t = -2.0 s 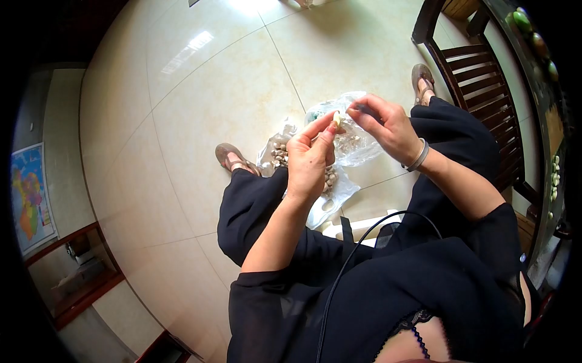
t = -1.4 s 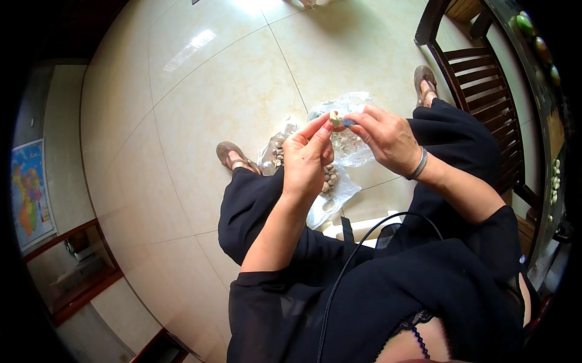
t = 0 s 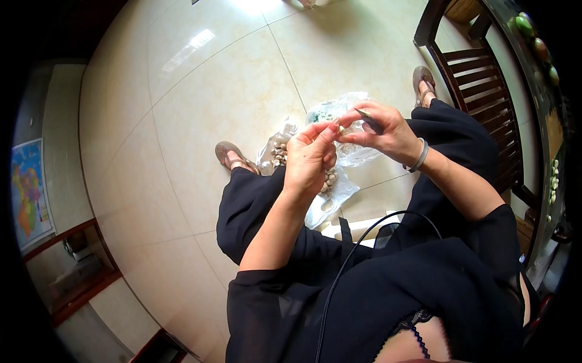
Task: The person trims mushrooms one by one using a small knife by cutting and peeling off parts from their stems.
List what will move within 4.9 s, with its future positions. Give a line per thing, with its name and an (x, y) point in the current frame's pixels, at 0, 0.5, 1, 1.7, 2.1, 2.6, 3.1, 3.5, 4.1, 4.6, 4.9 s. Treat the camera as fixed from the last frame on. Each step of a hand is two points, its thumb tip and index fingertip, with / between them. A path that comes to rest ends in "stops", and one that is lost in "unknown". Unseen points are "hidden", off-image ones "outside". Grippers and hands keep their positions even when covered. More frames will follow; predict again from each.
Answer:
small black knife: (371, 123) (380, 110) (531, 102) (561, 168) (544, 110) (354, 108) (346, 117) (357, 112) (354, 117) (345, 118) (345, 119)
small pale mushroom piece: (337, 131) (351, 120) (511, 76) (552, 164) hidden hidden hidden hidden hidden hidden hidden
small pale mushroom piece: hidden hidden (334, 133) hidden hidden (324, 131) (327, 132) (331, 124) (335, 127) (323, 117) (326, 117)
left hand: (329, 127)/(338, 123) (322, 123)/(334, 121) (331, 115)/(340, 110) (334, 118)/(339, 111) (335, 121)/(343, 118) (318, 119)/(331, 109) (323, 120)/(333, 110) (326, 123)/(333, 108) (328, 123)/(333, 122) (318, 117)/(321, 115) (320, 118)/(323, 114)
right hand: (351, 137)/(346, 123) (362, 112)/(347, 115) (522, 82)/(514, 71) (556, 159)/(556, 169) (535, 101)/(528, 97) (355, 116)/(360, 118) (352, 125)/(356, 124) (343, 125)/(340, 120) (348, 124)/(350, 119) (351, 124)/(353, 128) (350, 125)/(346, 125)

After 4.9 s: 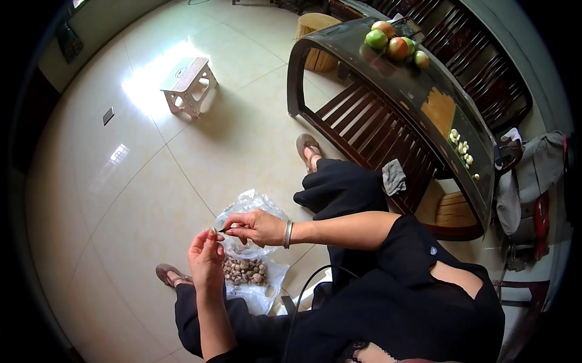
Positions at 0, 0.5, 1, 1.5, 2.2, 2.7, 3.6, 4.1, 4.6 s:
small black knife: (226, 229) (230, 226) (236, 229) (236, 230) (233, 234) (240, 218) (243, 221) (231, 227) (238, 234)
small pale mushroom piece: (214, 231) (211, 231) (224, 236) (225, 239) (226, 242) (226, 232) (214, 229) (223, 236) (225, 243)
left hand: (209, 235)/(212, 230) (206, 234)/(209, 230) (215, 238)/(222, 234) (219, 242)/(224, 236) (219, 243)/(225, 238) (218, 234)/(224, 231) (210, 238)/(215, 230) (215, 239)/(222, 233) (216, 238)/(222, 236)
right hand: (230, 232)/(230, 233) (233, 226)/(236, 225) (230, 240)/(234, 229) (230, 242)/(240, 230) (231, 245)/(241, 230) (230, 232)/(234, 229) (231, 232)/(238, 224) (228, 241)/(236, 232) (233, 249)/(239, 234)

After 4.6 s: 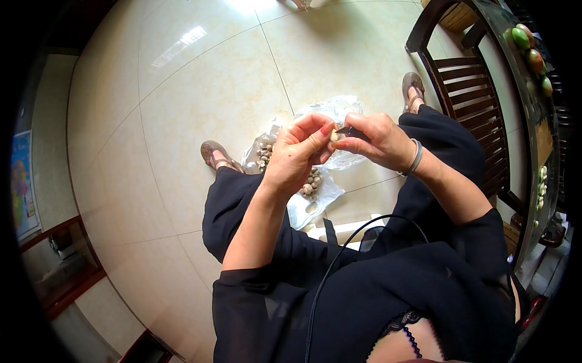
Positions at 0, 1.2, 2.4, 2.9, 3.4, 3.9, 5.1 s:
small black knife: (352, 132) (343, 132) (343, 115) (353, 110) hidden hidden (468, 57)
small pale mushroom piece: (335, 136) (333, 138) (299, 101) (295, 95) (302, 92) (311, 90) (351, 90)
left hand: (328, 124)/(335, 126) (328, 131)/(334, 133) (287, 100)/(294, 93) (286, 95)/(293, 88) (295, 91)/(298, 88) (307, 86)/(307, 85) (346, 90)/(347, 88)
right hand: (339, 148)/(351, 134) (336, 149)/(351, 136) (346, 130)/(348, 119) (342, 119)/(350, 115) unknown

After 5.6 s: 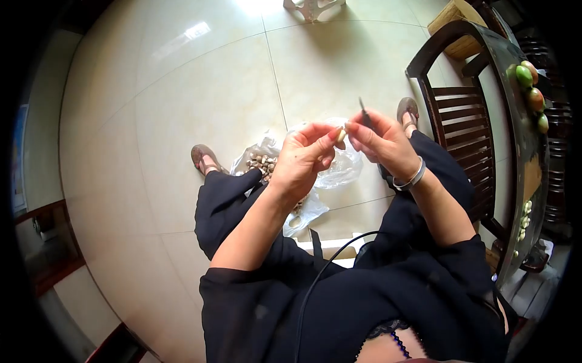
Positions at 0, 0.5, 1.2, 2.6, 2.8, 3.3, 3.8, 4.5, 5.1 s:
small black knife: (366, 118) (357, 123) (342, 129) (342, 136) (341, 136) (340, 142) (356, 132) (344, 129) (335, 132)
small pale mushroom piece: (341, 135) (329, 138) (322, 133) (320, 134) (319, 134) (316, 130) (317, 130) (323, 135) (318, 135)
left hand: (334, 133)/(338, 133) (326, 143)/(330, 138) (314, 139)/(321, 130) (313, 132)/(318, 137) (314, 132)/(321, 134) (305, 130)/(313, 128) (305, 127)/(315, 126) (316, 133)/(328, 132) (306, 130)/(315, 127)
right hand: (354, 127)/(346, 131) (335, 139)/(335, 133) (338, 140)/(345, 136) (334, 145)/(355, 137) (334, 145)/(357, 137) (333, 153)/(356, 144) (333, 150)/(348, 139) (344, 137)/(347, 135) (342, 140)/(333, 119)

